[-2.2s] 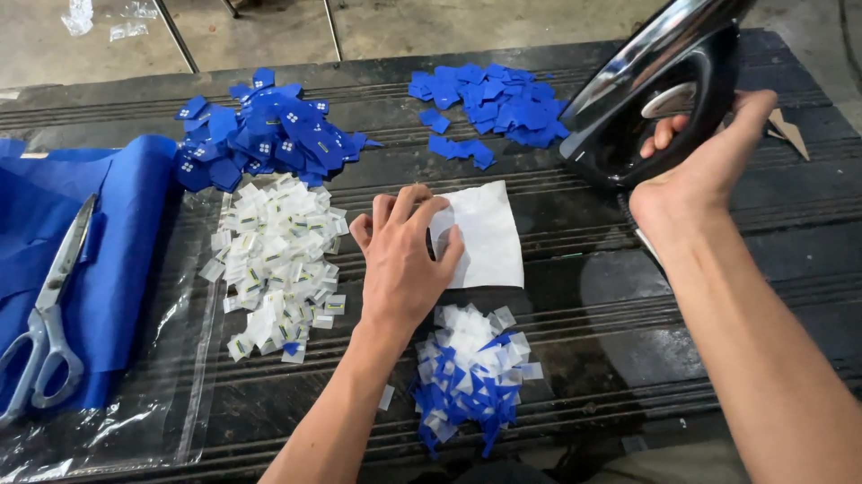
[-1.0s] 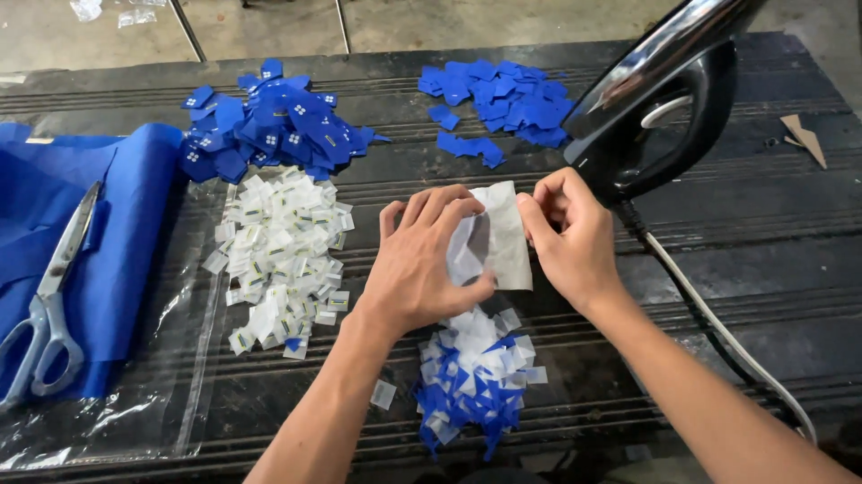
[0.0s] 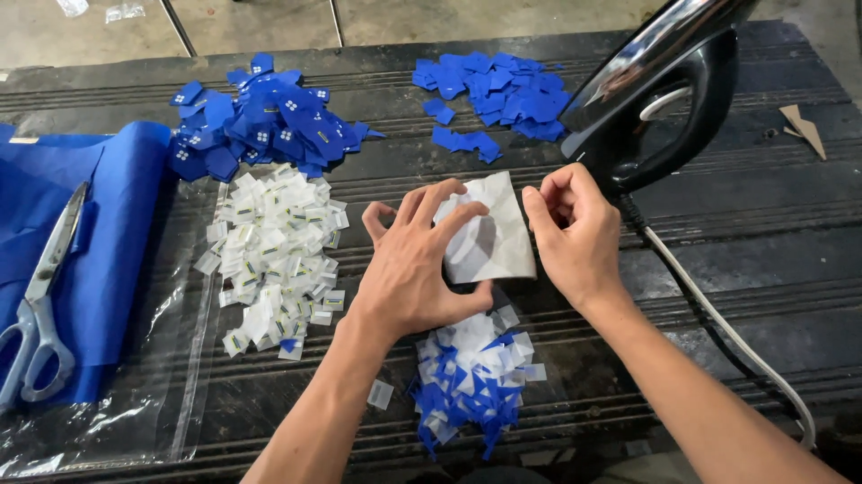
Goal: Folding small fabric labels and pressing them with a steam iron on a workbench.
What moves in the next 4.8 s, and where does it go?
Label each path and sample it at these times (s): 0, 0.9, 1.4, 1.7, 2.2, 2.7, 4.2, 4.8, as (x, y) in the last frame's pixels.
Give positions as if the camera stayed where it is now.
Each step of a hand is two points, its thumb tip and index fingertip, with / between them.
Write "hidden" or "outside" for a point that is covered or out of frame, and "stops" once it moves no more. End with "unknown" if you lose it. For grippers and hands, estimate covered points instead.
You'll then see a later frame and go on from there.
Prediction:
white pressing cloth: (483, 229) (478, 182) (433, 178) (401, 200) (393, 199) (386, 195) stops
blue fabric piece with white logo: hidden (472, 207) (474, 208) (473, 211) (473, 211) (483, 207) (462, 195) (458, 194)
clear backing film: hidden hidden (473, 203) (471, 206) (471, 206) (474, 199) (458, 189) (457, 190)
left hand: (492, 288)/(483, 218) (457, 207)/(463, 213) (425, 212)/(440, 177) (428, 228)/(420, 214) (422, 208)/(415, 195) (418, 223)/(441, 200) (452, 206)/(437, 172) (452, 208)/(438, 172)
right hand: (533, 190)/(545, 203) (498, 206)/(491, 200) (484, 227)/(480, 221) (481, 224)/(480, 222) (477, 216)/(486, 198) (471, 211)/(482, 197) (457, 205)/(462, 192) (463, 197)/(464, 190)

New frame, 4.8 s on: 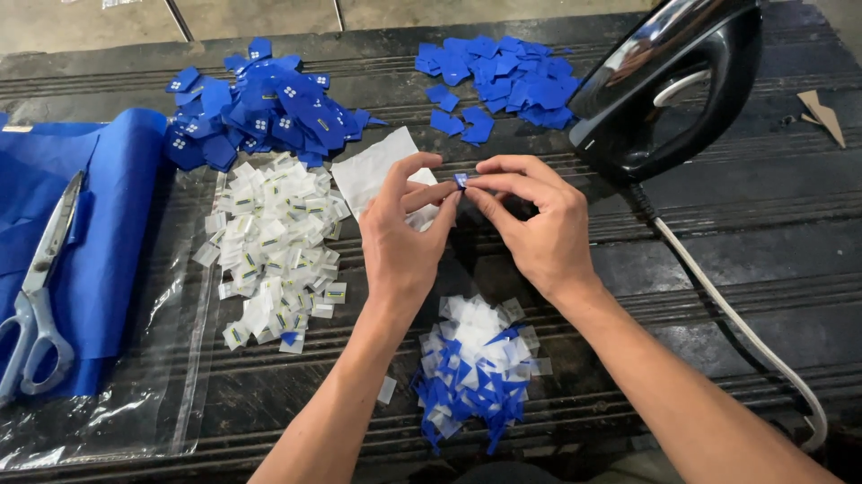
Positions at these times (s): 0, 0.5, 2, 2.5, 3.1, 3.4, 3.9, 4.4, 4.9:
clear backing film: (461, 179) (460, 178) (463, 179) (464, 179) (476, 173) (473, 267) (479, 302) hidden hidden
left hand: (456, 198)/(442, 160) (455, 197)/(441, 161) (453, 196)/(442, 157) (451, 195)/(439, 155) (450, 193)/(437, 157) (447, 189)/(445, 173) (448, 193)/(454, 179) (452, 193)/(461, 177) (449, 190)/(441, 162)
right hand: (467, 186)/(468, 178) (466, 186)/(469, 179) (469, 186)/(467, 183) (469, 187)/(471, 185) (488, 174)/(484, 179) (482, 260)/(482, 260) (485, 297)/(484, 289) (458, 206)/(471, 160) (466, 192)/(478, 176)

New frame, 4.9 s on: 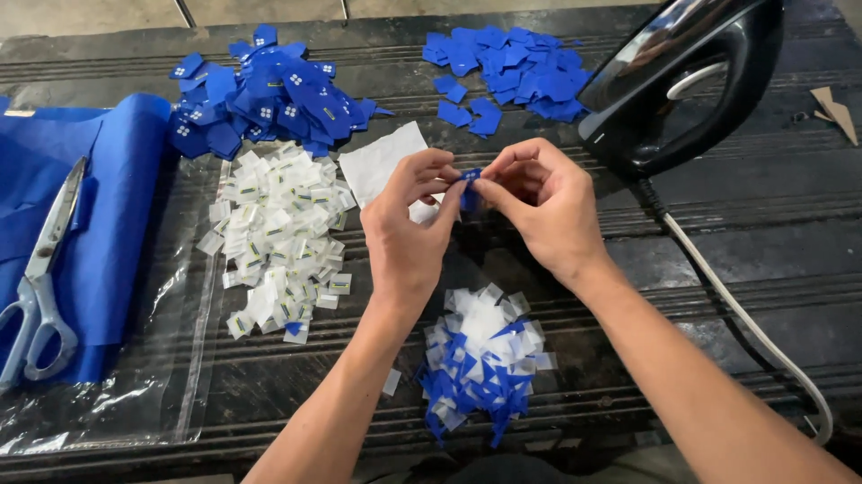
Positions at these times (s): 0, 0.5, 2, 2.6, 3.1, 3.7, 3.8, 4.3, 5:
white pressing cloth: (395, 176) (395, 176) (398, 170) (405, 162) stops
blue fabric pentagon: (483, 125) (483, 125) (484, 117) (482, 123) (489, 122) (508, 144) (494, 162) (486, 195) (480, 199)
left hand: (460, 182)/(452, 153) (461, 186)/(442, 143) (445, 175)/(445, 164) (458, 180)/(457, 170) (457, 180)/(458, 172) (449, 185)/(456, 167) (447, 186)/(455, 171) (439, 193)/(454, 178) (444, 203)/(486, 189)
right hand: (476, 184)/(488, 168) (472, 181)/(491, 162) (464, 175)/(482, 134) (470, 172)/(486, 134) (466, 173)/(485, 129) (496, 155)/(504, 151) (485, 170)/(501, 173) (492, 210)/(508, 219) (487, 198)/(488, 193)

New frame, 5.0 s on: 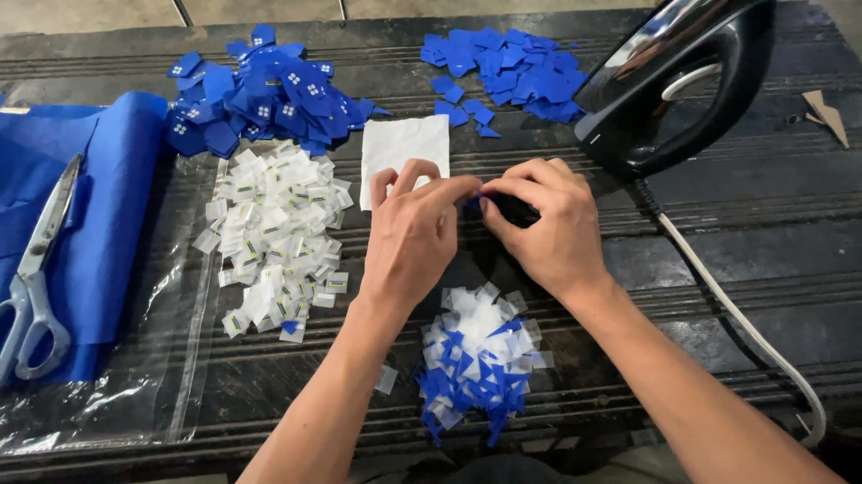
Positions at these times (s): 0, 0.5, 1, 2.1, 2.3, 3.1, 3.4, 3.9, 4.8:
small translucent transfer label: hidden hidden hidden hidden hidden (231, 207) (252, 197) (322, 157) (325, 151)
left hand: (441, 203)/(483, 188) (431, 201)/(460, 159) (413, 196)/(424, 153) (316, 198)/(317, 168) (261, 222)/(248, 211) (249, 226)/(221, 195) (246, 196)/(209, 175) (319, 169)/(265, 145) (293, 155)/(265, 127)

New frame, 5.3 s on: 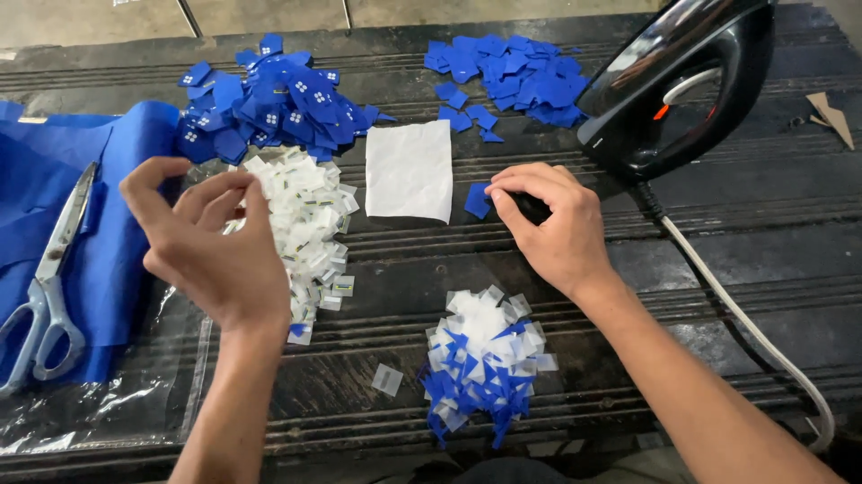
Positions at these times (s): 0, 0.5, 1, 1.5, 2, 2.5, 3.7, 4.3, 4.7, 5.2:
small translucent transfer label: (248, 172) (214, 190) (187, 197) stops
small translucent transfer label: hidden hidden hidden hidden hidden (271, 204) (277, 164) (448, 173) (477, 187) (499, 183)
left hand: (254, 183)/(187, 166) (234, 185)/(167, 171) (267, 235)/(242, 209) (269, 235)/(232, 218) (265, 240)/(242, 213) (275, 219)/(263, 195) (273, 183)/(274, 170) (449, 180)/(442, 162) (468, 189)/(472, 177) (494, 193)/(497, 177)
right hand: (494, 191)/(488, 191) (493, 192)/(489, 192) (494, 190)/(488, 192) (497, 190)/(489, 192) (493, 190)/(490, 190) (493, 189)/(489, 189) (492, 189)/(489, 190) (482, 201)/(485, 193) (482, 192)/(483, 178) (494, 185)/(501, 180)

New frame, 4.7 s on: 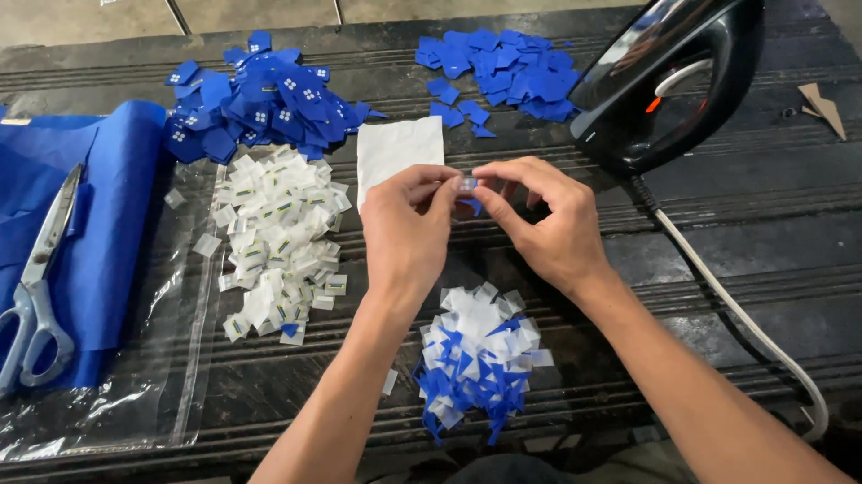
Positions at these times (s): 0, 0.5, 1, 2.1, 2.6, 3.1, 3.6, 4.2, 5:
white pressing cloth: (400, 163) (400, 163) (400, 163) (400, 163) (400, 163) (400, 163) (400, 163) (398, 160) (481, 181)
small translucent transfer label: (467, 183) (489, 179) (476, 181) (470, 186) (470, 184) (470, 184) (470, 185) (469, 186) hidden
left hand: (459, 186)/(462, 173) (485, 189)/(487, 173) (472, 186)/(471, 175) (461, 203)/(460, 205) (466, 202)/(460, 202) (465, 202)/(459, 204) (463, 203)/(459, 205) (415, 209)/(425, 177) (409, 167)/(385, 133)
right hand: (472, 187)/(474, 173) (485, 181)/(492, 175) (473, 197)/(479, 184) (478, 190)/(475, 182) (475, 190)/(474, 167) (473, 190)/(473, 164) (478, 183)/(477, 158) (498, 156)/(488, 151) (511, 150)/(524, 190)

